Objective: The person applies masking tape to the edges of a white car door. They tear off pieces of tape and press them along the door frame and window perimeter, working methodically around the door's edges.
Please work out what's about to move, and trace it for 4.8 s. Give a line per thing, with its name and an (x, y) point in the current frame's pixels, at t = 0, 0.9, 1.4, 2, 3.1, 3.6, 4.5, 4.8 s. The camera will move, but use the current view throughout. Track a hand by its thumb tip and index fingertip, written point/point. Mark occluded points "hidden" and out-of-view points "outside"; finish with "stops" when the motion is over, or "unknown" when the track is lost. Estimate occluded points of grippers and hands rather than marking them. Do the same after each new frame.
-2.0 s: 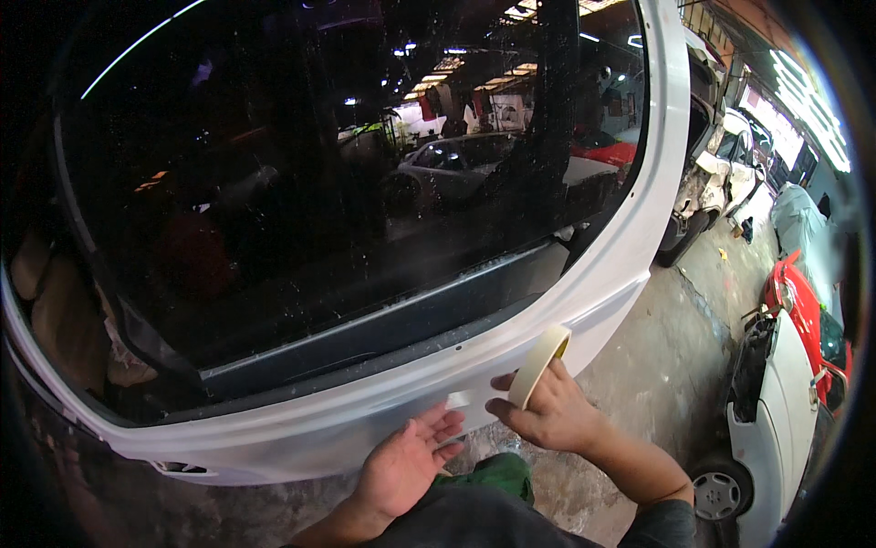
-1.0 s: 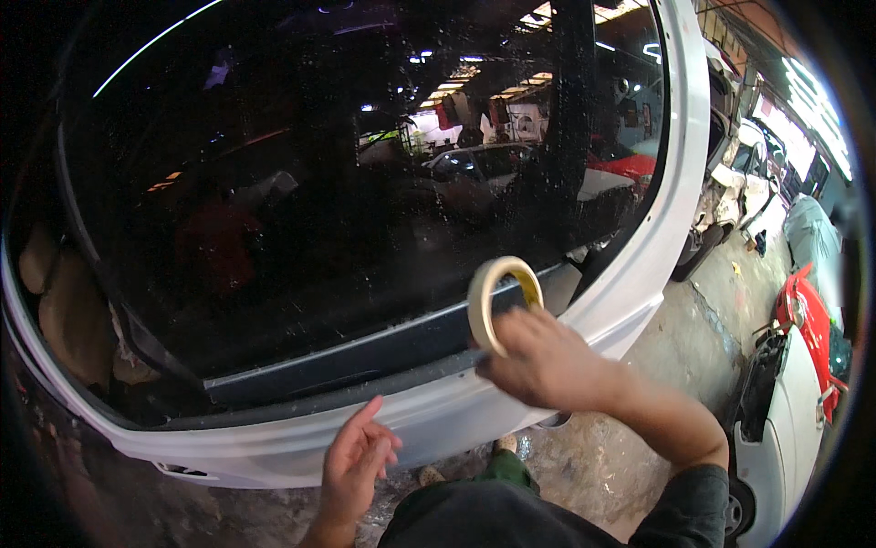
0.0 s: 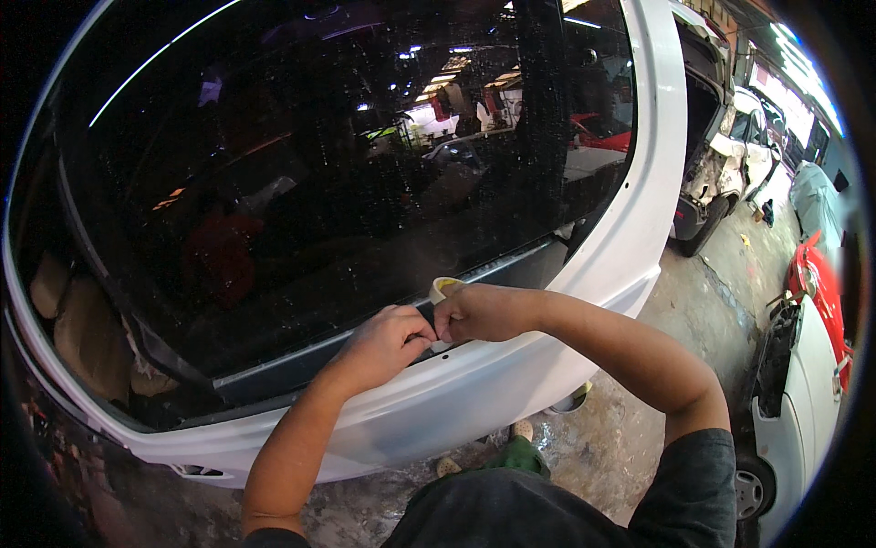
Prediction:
roll of cream masking tape: (446, 292) (438, 314) (494, 269) (530, 429) (680, 439) (671, 441) (704, 357) (717, 309)
small piece of masking tape: hidden hidden hidden hidden hidden hidden (660, 380) (675, 321)
left hand: (428, 345)/(429, 340) (432, 358)/(435, 358) (425, 358)/(446, 335) (430, 364)/(440, 342) (662, 450)/(657, 445) (658, 456)/(652, 455) (643, 397)/(647, 379) (634, 350)/(634, 335)
right hand: (451, 340)/(449, 340) (451, 352)/(451, 358) (517, 346)/(481, 339) (534, 463)/(528, 410) (666, 465)/(664, 454) (665, 466)/(663, 449) (679, 394)/(686, 374) (676, 337)/(686, 326)

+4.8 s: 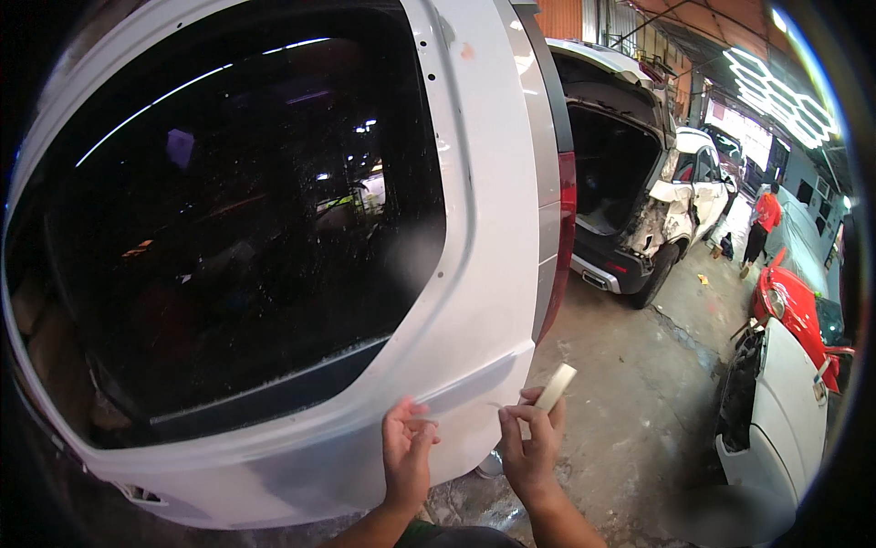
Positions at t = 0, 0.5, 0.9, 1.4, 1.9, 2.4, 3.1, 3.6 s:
roll of cream masking tape: (553, 390) (507, 401) (528, 402) (575, 442) (564, 441) (563, 442) (561, 441) (551, 437)
small piece of masking tape: (493, 404) (444, 387) (399, 345) (422, 274) (427, 266) (429, 265) (441, 274) (442, 274)
left hand: (440, 430)/(442, 417) (443, 399)/(440, 394) (391, 350)/(395, 350) (423, 278)/(425, 285) (427, 271)/(428, 276) (428, 269)/(429, 275) (409, 244)/(433, 280) (407, 222)/(444, 252)
right hand: (498, 420)/(505, 410) (464, 423)/(452, 398) (492, 431)/(492, 404) (548, 460)/(547, 444) (539, 462)/(539, 446) (539, 461)/(538, 447) (538, 460)/(537, 446) (530, 457)/(530, 442)

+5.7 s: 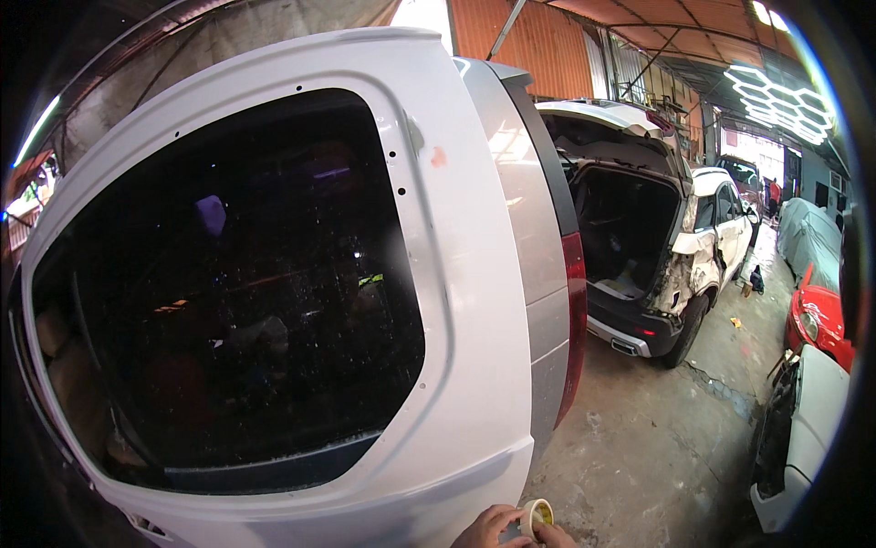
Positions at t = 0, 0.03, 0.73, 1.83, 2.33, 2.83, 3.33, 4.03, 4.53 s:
roll of cream masking tape: (537, 518) (537, 517) (503, 532) hidden hidden hidden hidden hidden hidden
small piece of masking tape: hidden hidden (504, 500) (484, 488) (374, 239) (393, 208) (394, 200) (398, 190) (403, 189)
left hand: (524, 533)/(516, 528) (525, 533)/(517, 527) (490, 501)/(493, 495) (479, 496)/(478, 493) (364, 239)/(370, 243) (387, 192)/(391, 195) (391, 186)/(396, 190) (386, 175)/(403, 185) (358, 171)/(398, 197)
right hand: (528, 544)/(532, 528) (527, 544)/(531, 526) (513, 510)/(517, 506) (492, 532)/(502, 497) (524, 547)/(532, 523) outside/(542, 527) outside/(535, 528) stops

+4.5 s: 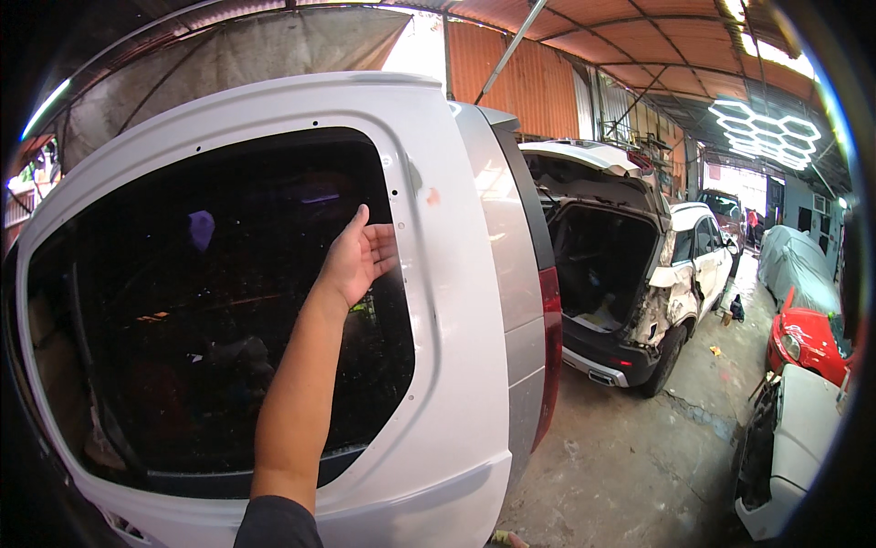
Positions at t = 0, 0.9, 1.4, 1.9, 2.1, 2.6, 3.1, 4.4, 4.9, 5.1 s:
roll of cream masking tape: hidden hidden hidden (528, 520) (535, 529) (537, 532) (539, 531) outside outside outside
small piece of masking tape: hidden hidden hidden hidden hidden hidden hidden (503, 513) (525, 526) (537, 508)
left hand: (362, 206)/(395, 231) (345, 190)/(374, 194) (425, 423)/(425, 395) (514, 532)/(514, 522) (513, 539)/(513, 531) (511, 541)/(510, 536) (513, 541)/(506, 540) (482, 517)/(491, 506) (499, 534)/(504, 521) (516, 541)/(523, 535)
right hand: outside/(514, 535) outside/(508, 538) outside/(518, 544) outside/(524, 529) outside/(525, 536) outside/(524, 536) outside/(527, 537) (506, 531)/(517, 523) (533, 532)/(537, 527) (533, 537)/(541, 519)

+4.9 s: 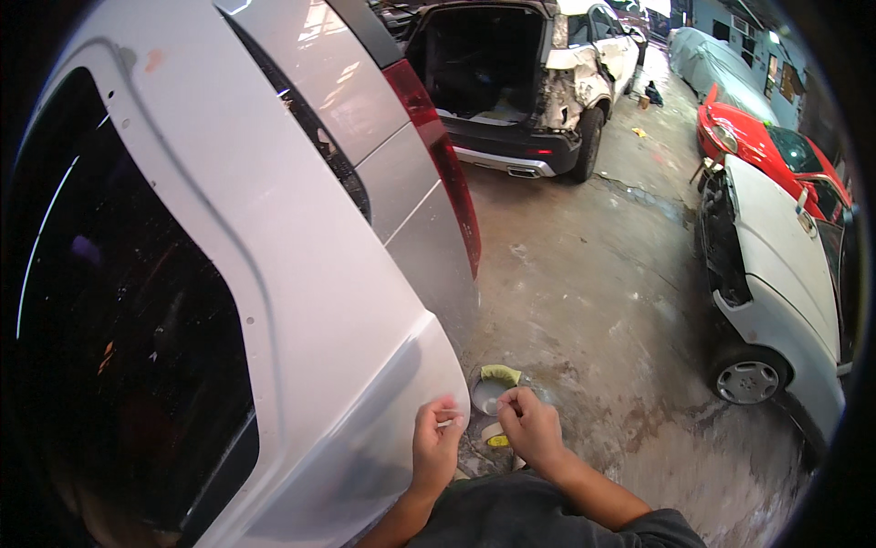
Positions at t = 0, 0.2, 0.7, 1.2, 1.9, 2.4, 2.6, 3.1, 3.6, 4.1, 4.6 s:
small piece of masking tape: (490, 401) (495, 375) (468, 397) (376, 410) (131, 102) (127, 96) (127, 94) (126, 93) (123, 94) hidden hidden
left hand: (463, 422)/(463, 404) (486, 427)/(493, 414) (463, 407)/(462, 402) (366, 424)/(368, 419) (120, 110)/(123, 103) (119, 93)/(125, 84) (118, 93)/(125, 83) (115, 95)/(124, 87) (67, 111)/(97, 97) (66, 117)/(107, 99) (105, 225)/(122, 198)
right hand: (502, 407)/(505, 397) (505, 415)/(505, 388) (480, 442)/(477, 407) (465, 451)/(456, 417) (504, 435)/(506, 402) (504, 438)/(505, 404) (502, 439)/(502, 405) (502, 444)/(503, 405) (497, 445)/(496, 411) (500, 448)/(497, 414) (512, 445)/(508, 420)

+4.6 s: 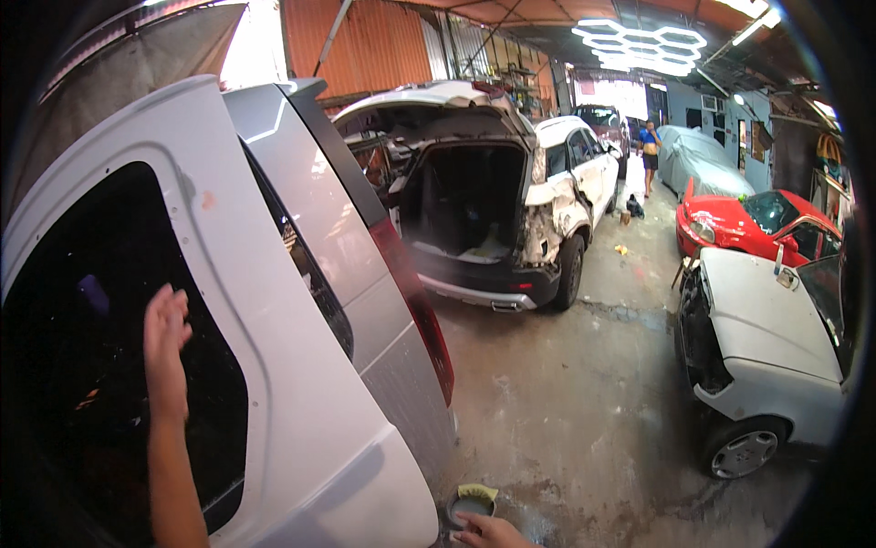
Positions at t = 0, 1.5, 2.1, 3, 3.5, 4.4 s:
left hand: (170, 313)/(176, 295) outside unknown
right hand: (462, 536)/(460, 516) outside unknown

